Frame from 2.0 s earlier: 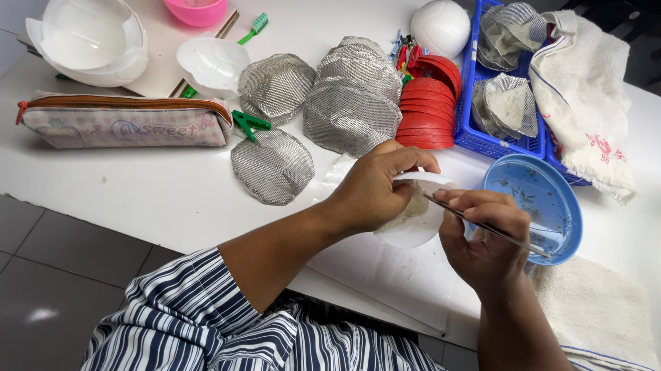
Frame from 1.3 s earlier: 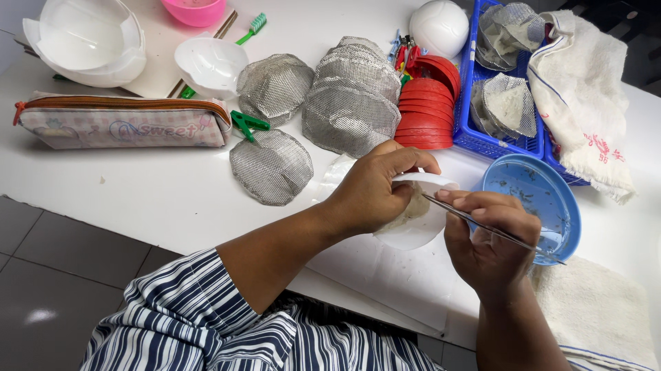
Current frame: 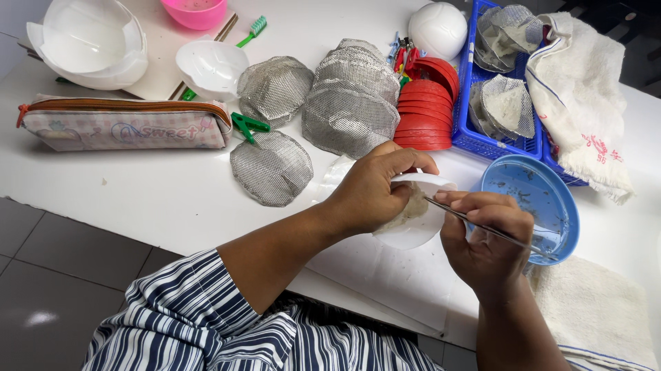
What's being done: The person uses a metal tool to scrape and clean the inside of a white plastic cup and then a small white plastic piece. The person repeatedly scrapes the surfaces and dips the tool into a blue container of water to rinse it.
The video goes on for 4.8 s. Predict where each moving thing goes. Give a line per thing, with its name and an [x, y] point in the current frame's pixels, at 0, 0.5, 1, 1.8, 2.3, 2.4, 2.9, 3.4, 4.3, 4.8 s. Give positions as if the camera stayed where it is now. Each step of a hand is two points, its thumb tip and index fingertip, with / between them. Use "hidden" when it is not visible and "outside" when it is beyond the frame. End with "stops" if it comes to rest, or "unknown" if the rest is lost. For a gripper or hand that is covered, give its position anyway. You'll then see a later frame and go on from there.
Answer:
metal tweezers: [490, 229] [492, 229] [489, 231] [588, 207] [488, 232] [493, 234] [524, 235] [586, 215] [497, 240] [494, 239]
translucent white plastic cup: [413, 210] [414, 211] [414, 212] [422, 197] [429, 204] [430, 205] [427, 200] [428, 196] [430, 207] [429, 207]
small off-white fibrous piece: [410, 208] [411, 208] [411, 209] [414, 196] hidden hidden hidden hidden hidden hidden
left hand: [404, 188]/[433, 171] [404, 189]/[434, 171] [405, 189]/[435, 172] [419, 185]/[440, 159] [428, 189]/[447, 172] [427, 187]/[447, 172] [427, 187]/[444, 167] [408, 177]/[441, 165] [429, 187]/[445, 177] [430, 187]/[446, 179]
right hand: [445, 210]/[469, 219] [451, 209]/[474, 219] [449, 209]/[469, 221] [596, 208]/[623, 200] [443, 218]/[476, 219] [445, 221]/[481, 223] [463, 227]/[515, 228] [597, 217]/[613, 214] [450, 218]/[483, 223] [447, 217]/[478, 222]

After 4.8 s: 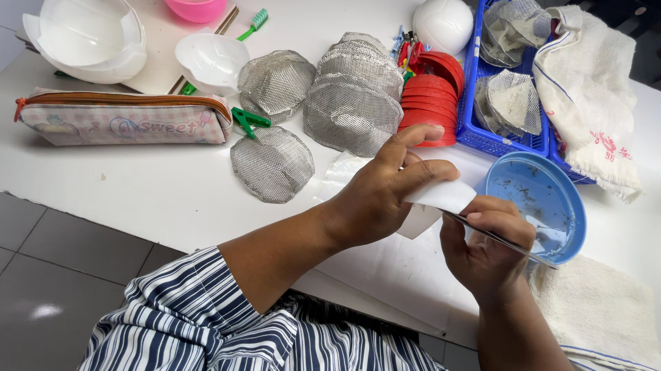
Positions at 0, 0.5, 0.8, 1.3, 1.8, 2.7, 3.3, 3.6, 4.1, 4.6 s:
metal tweezers: [499, 238] [498, 239] [497, 241] [514, 245] [512, 245] [504, 242] [499, 239] stops
right hand: [450, 216]/[482, 220] [449, 218]/[484, 224] [451, 219]/[488, 226] [457, 220]/[498, 228] [456, 222]/[499, 229] [454, 216]/[490, 226] stops

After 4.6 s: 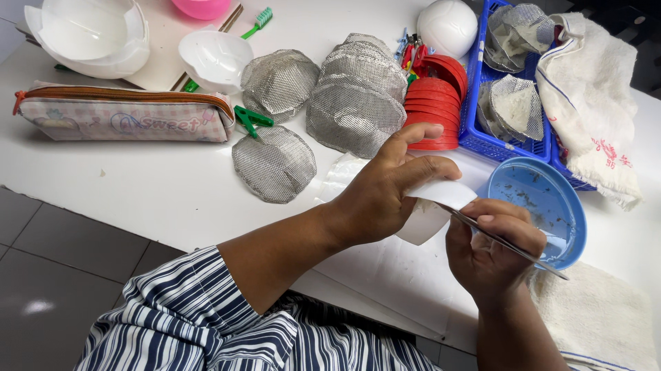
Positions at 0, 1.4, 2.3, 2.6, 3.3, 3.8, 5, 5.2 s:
metal tweezers: [502, 241] [591, 250] [496, 240] [494, 239] [504, 244] [494, 238] [501, 239] [513, 244]
left hand: [438, 197]/[453, 178] [407, 183]/[445, 161] [428, 187]/[454, 176] [426, 189]/[455, 176] [439, 193]/[456, 179] [421, 192]/[453, 176] [440, 194]/[455, 177] [436, 193]/[454, 174]
right hand: [459, 217]/[495, 227] [569, 222]/[605, 247] [449, 214]/[475, 217] [448, 217]/[473, 220] [453, 215]/[483, 222] [450, 214]/[475, 220] [454, 210]/[480, 218] [463, 210]/[495, 225]

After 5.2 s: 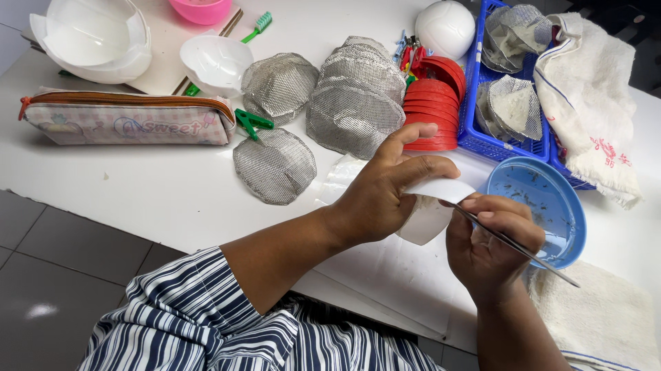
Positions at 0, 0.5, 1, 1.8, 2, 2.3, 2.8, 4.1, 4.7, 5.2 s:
metal tweezers: [512, 243] [508, 242] [513, 241] [516, 238] [606, 228] [607, 196] [526, 275] [485, 230] stops
translucent white plastic cup: [430, 207] [428, 209] [429, 208] [430, 208] [430, 194] [434, 182] [434, 202] [433, 211] stops
small off-white fibrous piece: [424, 204] [423, 205] [424, 204] [425, 204] [420, 190] [418, 184] [425, 186] [423, 199] stops
left hand: [435, 193]/[452, 173] [436, 194]/[452, 177] [437, 195]/[453, 177] [422, 189]/[452, 173] [434, 178]/[442, 150] [413, 181]/[423, 141] [413, 177]/[438, 159] [417, 181]/[442, 172] [416, 182]/[442, 171] [426, 186]/[443, 175]
right hand: [462, 210]/[494, 224] [460, 208]/[491, 222] [458, 211]/[492, 219] [462, 206]/[496, 217] [590, 213]/[630, 230] [600, 194]/[607, 186] [482, 249]/[519, 259] [448, 216]/[474, 216] stops

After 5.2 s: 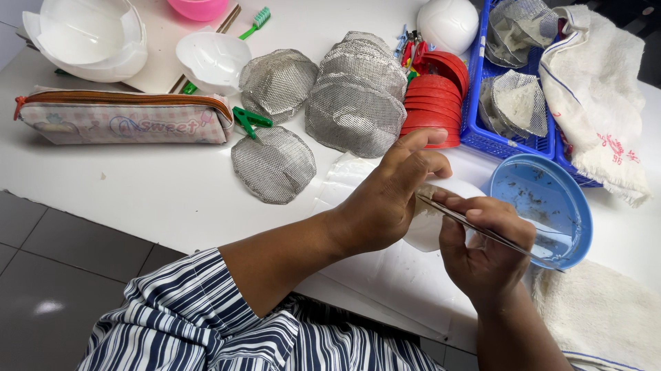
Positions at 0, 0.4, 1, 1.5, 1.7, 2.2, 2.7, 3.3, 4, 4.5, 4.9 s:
metal tweezers: [491, 233] [495, 237] [487, 231] [628, 200] [571, 203] [431, 212] [408, 230] [576, 250] [578, 230] [594, 195] [563, 262]
translucent white plastic cup: [435, 213] [434, 214] [435, 213] [430, 175] [428, 189] [415, 255] [413, 236] [344, 176] [322, 150] stops
small off-white fibrous piece: [423, 202] [424, 203] [425, 201] [415, 177] [417, 185] hidden hidden [479, 217] [491, 221] [458, 192] [464, 190]
left hand: [427, 186]/[444, 175] [425, 182]/[445, 173] [419, 182]/[445, 173] [396, 171]/[425, 125] [394, 179]/[425, 131] [427, 206]/[467, 169] [390, 225]/[431, 170] [302, 168]/[339, 125] [457, 252]/[481, 232] [432, 190]/[455, 192] [423, 198]/[460, 177]
right hand: [449, 216]/[479, 219] [453, 215]/[481, 220] [451, 215]/[478, 217] [629, 198]/[605, 196] [484, 194]/[474, 194] [413, 189]/[426, 191] [402, 226]/[408, 213] [513, 208]/[549, 214] [500, 206]/[531, 194] [557, 224]/[558, 191] [513, 242]/[550, 239]

